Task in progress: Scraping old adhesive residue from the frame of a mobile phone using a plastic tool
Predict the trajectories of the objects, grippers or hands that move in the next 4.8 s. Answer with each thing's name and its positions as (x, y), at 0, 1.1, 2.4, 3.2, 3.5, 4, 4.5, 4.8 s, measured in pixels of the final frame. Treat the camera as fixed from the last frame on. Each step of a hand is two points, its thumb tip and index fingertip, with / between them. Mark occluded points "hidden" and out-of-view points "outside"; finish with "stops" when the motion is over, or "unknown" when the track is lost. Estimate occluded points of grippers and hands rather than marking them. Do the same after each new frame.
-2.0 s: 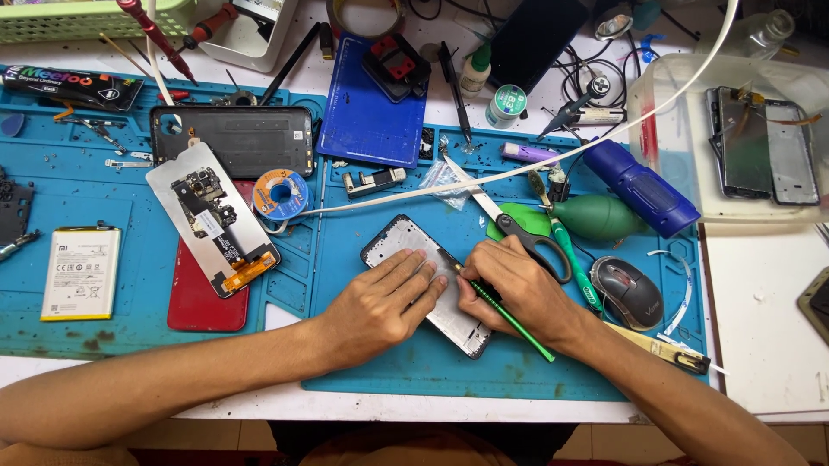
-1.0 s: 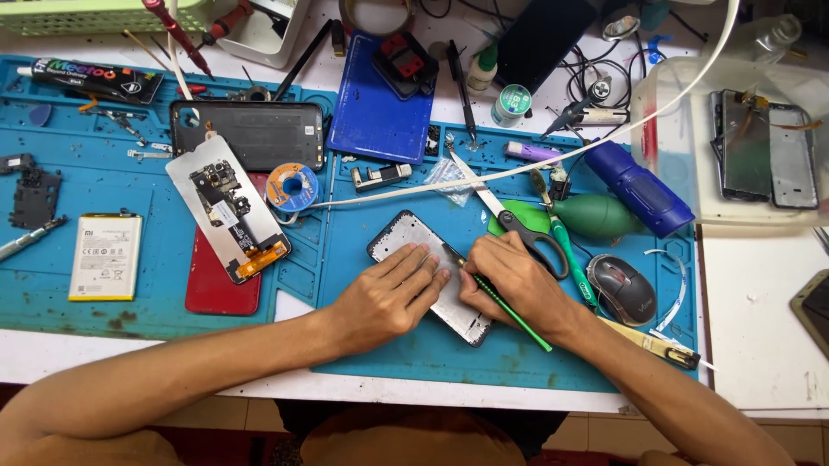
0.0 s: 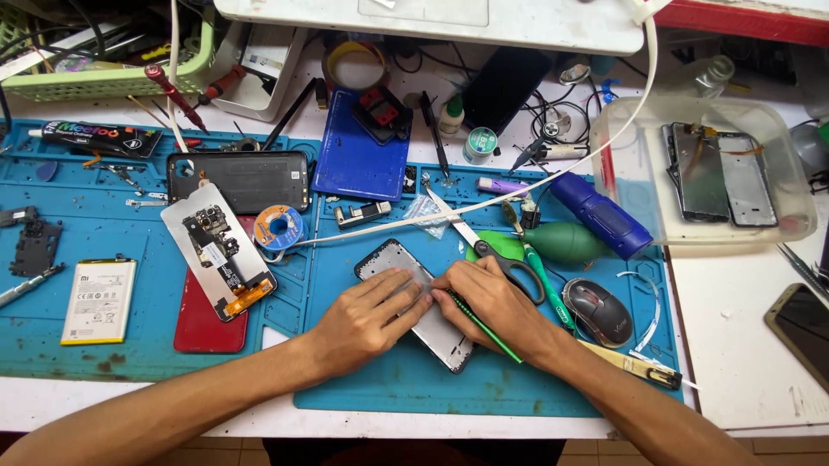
phone frame with silver plate and black rim: (416, 306) (441, 326) (439, 310) (412, 304) (401, 297) stops
green-handled scraper knife: (474, 320) (502, 299) (478, 288) (506, 300) (491, 313) (474, 308) (461, 309) (463, 305)
left hand: (420, 306)/(430, 301) (416, 322)/(372, 232) (444, 286)/(452, 273) (432, 272)/(433, 273) (421, 259)/(418, 261) (415, 255)/(413, 258) (411, 254)/(410, 261) (410, 262)/(409, 272)
right hand: (437, 290)/(437, 291) (454, 280)/(458, 296) (447, 268)/(455, 271) (477, 255)/(462, 282) (452, 279)/(456, 266) (441, 280)/(444, 270) (430, 281)/(434, 283) (432, 278)/(439, 284)

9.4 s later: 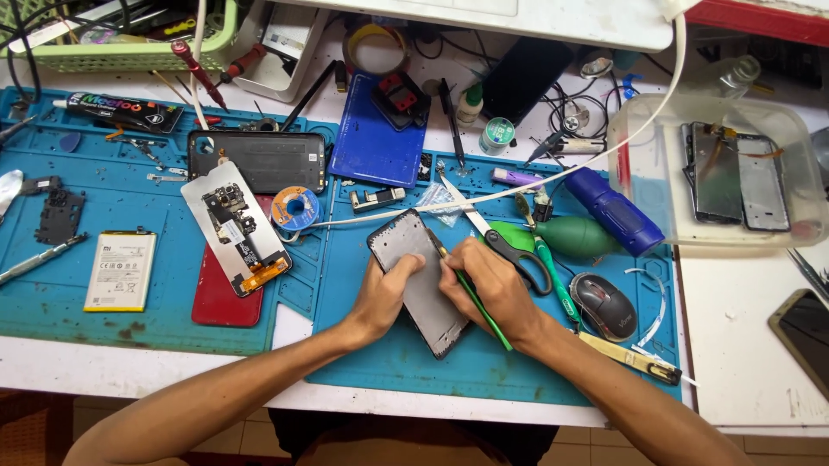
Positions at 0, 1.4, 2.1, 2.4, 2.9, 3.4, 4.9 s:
green-handled scraper knife: (469, 291) (472, 298) (475, 302) (474, 305) (470, 297) (474, 294) (479, 307)

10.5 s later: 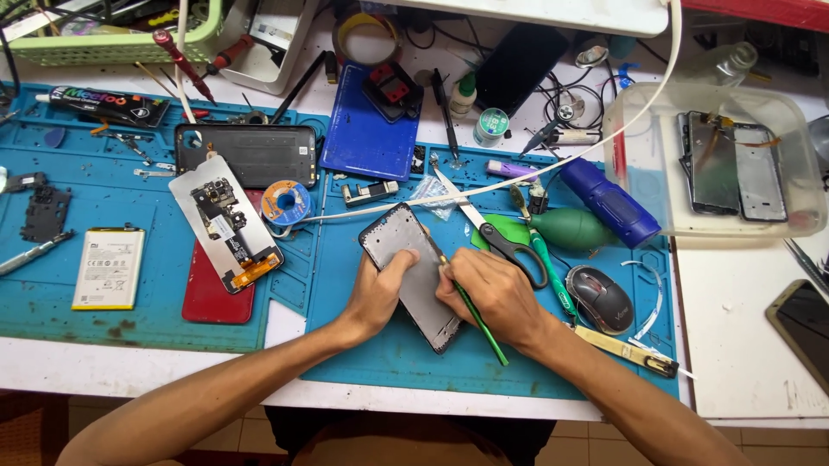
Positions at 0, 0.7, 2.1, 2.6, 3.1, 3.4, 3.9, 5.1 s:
green-handled scraper knife: (469, 304) (473, 308) (501, 286) (477, 296) (473, 291) (474, 294) (471, 299) (468, 299)
left hand: (414, 256)/(420, 257) (413, 256)/(417, 258) (421, 244)/(428, 236) (410, 235)/(416, 232) (412, 237)/(414, 235) (414, 241)/(419, 236) (418, 244)/(426, 235) (427, 245)/(433, 238)
right hand: (438, 272)/(454, 286) (442, 274)/(458, 288) (461, 257)/(460, 250) (444, 266)/(449, 266) (439, 263)/(444, 264) (442, 267)/(448, 271) (440, 268)/(449, 279) (438, 271)/(443, 275)

